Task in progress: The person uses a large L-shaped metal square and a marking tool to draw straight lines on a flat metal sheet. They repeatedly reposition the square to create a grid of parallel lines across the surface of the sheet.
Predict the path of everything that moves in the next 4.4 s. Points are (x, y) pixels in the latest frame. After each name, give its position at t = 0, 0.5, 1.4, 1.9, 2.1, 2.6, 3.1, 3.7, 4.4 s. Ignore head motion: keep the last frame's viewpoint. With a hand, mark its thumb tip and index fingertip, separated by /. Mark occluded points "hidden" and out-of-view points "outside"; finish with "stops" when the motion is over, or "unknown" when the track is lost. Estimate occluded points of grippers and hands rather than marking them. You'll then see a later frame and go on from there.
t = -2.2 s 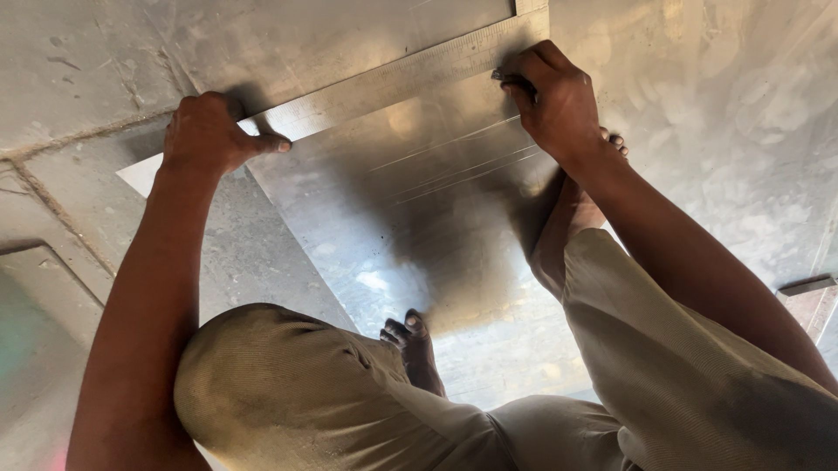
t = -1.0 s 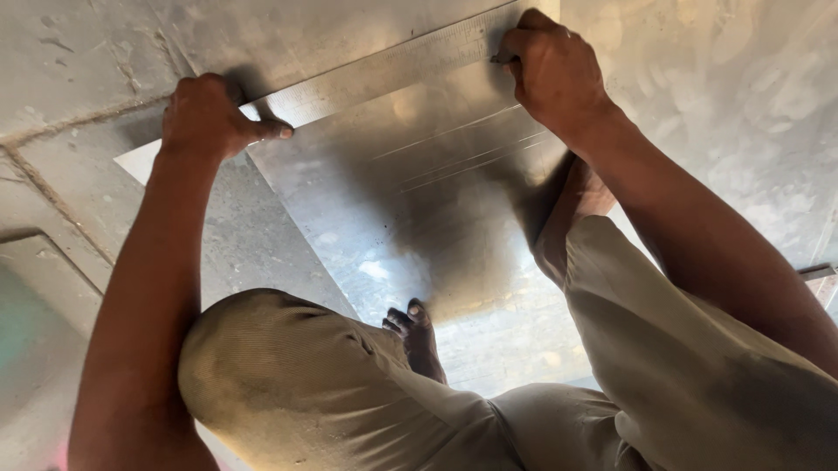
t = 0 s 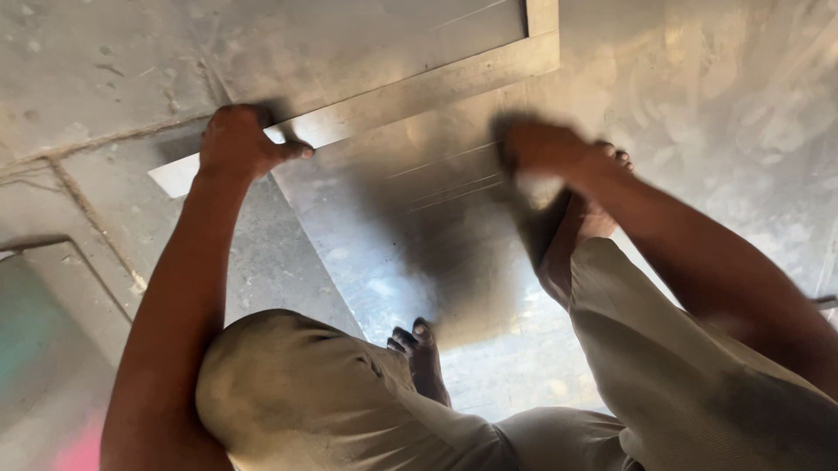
L-shaped metal square: (367, 110) (314, 133) (323, 130) (322, 134) (323, 133) (322, 128) (325, 134) (320, 132) (320, 129)
small metal marking tool: (496, 121) (490, 148) (438, 135) (397, 131) (395, 131) (390, 133) (386, 135) (386, 133) hidden
left hand: (310, 154)/(271, 127) (266, 179)/(231, 150) (262, 179)/(234, 160) (262, 180)/(227, 154) (263, 180)/(226, 156) (263, 175)/(224, 146) (264, 181)/(229, 160) (262, 178)/(226, 152) (260, 178)/(222, 146)
right hand: (516, 165)/(527, 154) (496, 159)/(489, 149) (447, 145)/(444, 132) (405, 140)/(405, 132) (402, 137)/(402, 131) (449, 221)/(451, 209) (394, 139)/(393, 137) (394, 141)/(393, 137) (443, 240)/(445, 237)

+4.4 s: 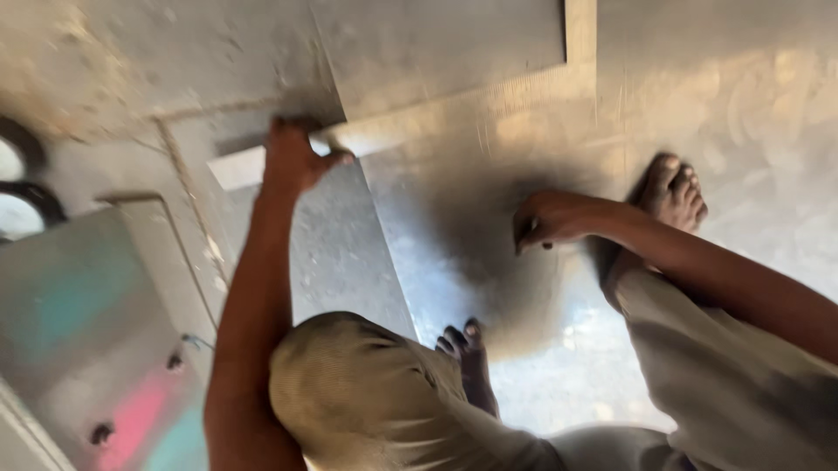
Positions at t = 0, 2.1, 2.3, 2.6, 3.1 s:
L-shaped metal square: (412, 123) outside outside outside outside
right hand: (519, 243)/(518, 241) (600, 161)/(639, 126) (602, 161)/(645, 125) (601, 161)/(641, 127) outside

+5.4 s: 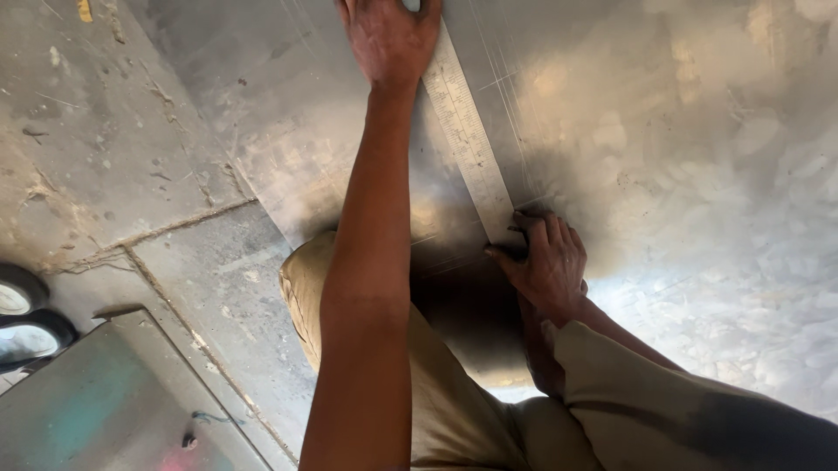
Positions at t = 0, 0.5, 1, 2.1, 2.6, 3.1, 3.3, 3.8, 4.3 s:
L-shaped metal square: (439, 63) (434, 74) (441, 88) (426, 43) (439, 75) (438, 106) (343, 134) (344, 123) (332, 128)
right hand: (491, 252)/(520, 217) (489, 256)/(516, 228) (489, 263)/(519, 236) unknown

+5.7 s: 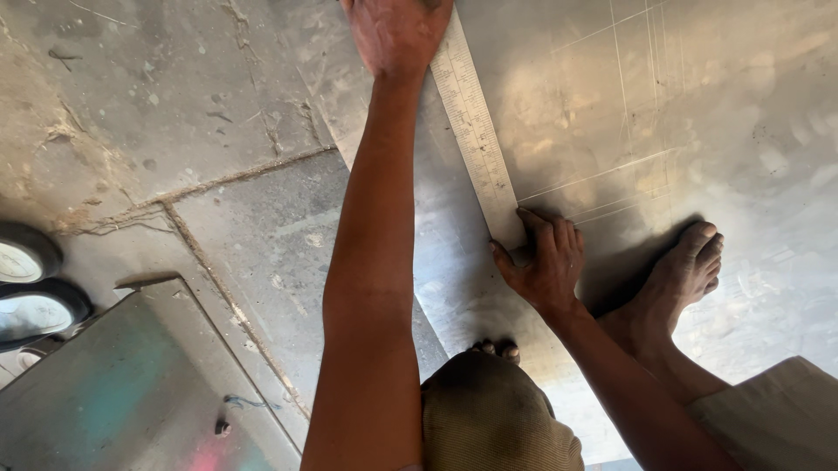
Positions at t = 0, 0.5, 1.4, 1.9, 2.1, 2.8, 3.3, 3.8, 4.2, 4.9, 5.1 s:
L-shaped metal square: (454, 76) (454, 71) (461, 76) (447, 63) (446, 57) (458, 78) (458, 105) (455, 96) (457, 96) (453, 88) (453, 87)
right hand: (493, 242)/(524, 211) (494, 245)/(525, 215) (566, 203)/(568, 163) outside unknown

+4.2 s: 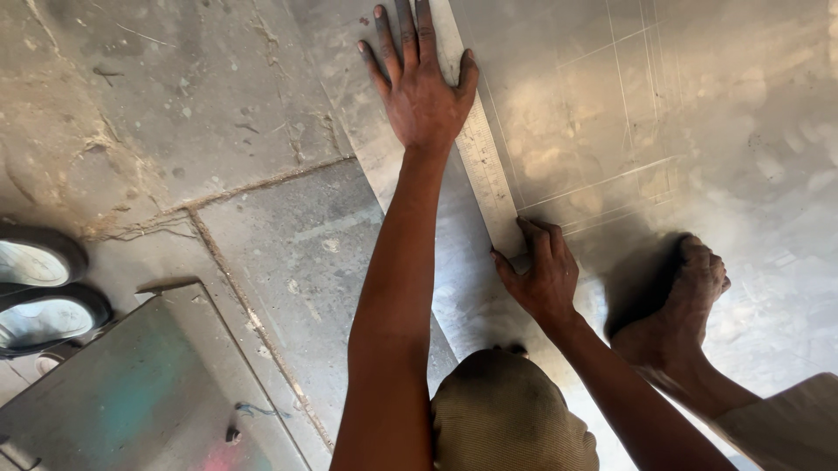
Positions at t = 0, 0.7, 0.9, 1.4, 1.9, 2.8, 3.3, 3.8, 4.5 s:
L-shaped metal square: (467, 109) (464, 101) (464, 100) (466, 103) (466, 97) (448, 82) (452, 82) (461, 96) (437, 107)
small metal marking tool: hidden hidden hidden hidden hidden outside hidden hidden (704, 218)
left hand: (466, 53)/outside (468, 54)/outside (468, 56)/outside (466, 53)/outside (464, 48)/outside (453, 46)/outside (457, 47)/outside (460, 45)/outside (443, 54)/(400, 7)
right hand: (494, 254)/(524, 220) (495, 253)/(525, 220) (495, 252)/(525, 220) (494, 251)/(524, 219) (495, 249)/(523, 215) outside unknown

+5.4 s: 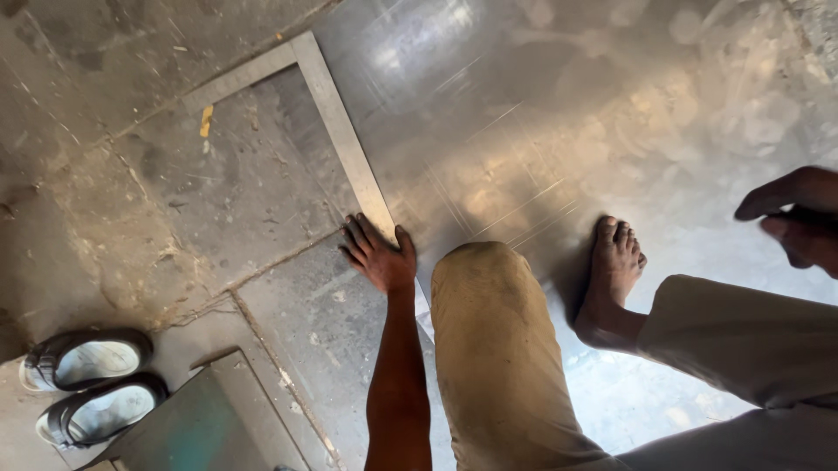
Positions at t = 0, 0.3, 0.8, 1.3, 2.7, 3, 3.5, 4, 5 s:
L-shaped metal square: (359, 170) (356, 162) (299, 306) hidden (391, 248) (378, 218) (348, 169) (354, 159) (341, 136)
left hand: (397, 227)/(357, 214) (413, 261)/(392, 254) (373, 329)/(352, 296) (528, 378)/(500, 347) (432, 371)/(403, 378) (417, 348)/(406, 351) (385, 234)/(375, 265) (380, 232)/(378, 262) (377, 237)/(371, 261)
right hand: (742, 222)/(732, 213) (775, 233)/(755, 226) (625, 250)/(612, 245) (424, 445)/(415, 454) (739, 266)/(812, 228) (749, 272)/(814, 238) (729, 211)/(748, 198) outside (309, 38)/outside

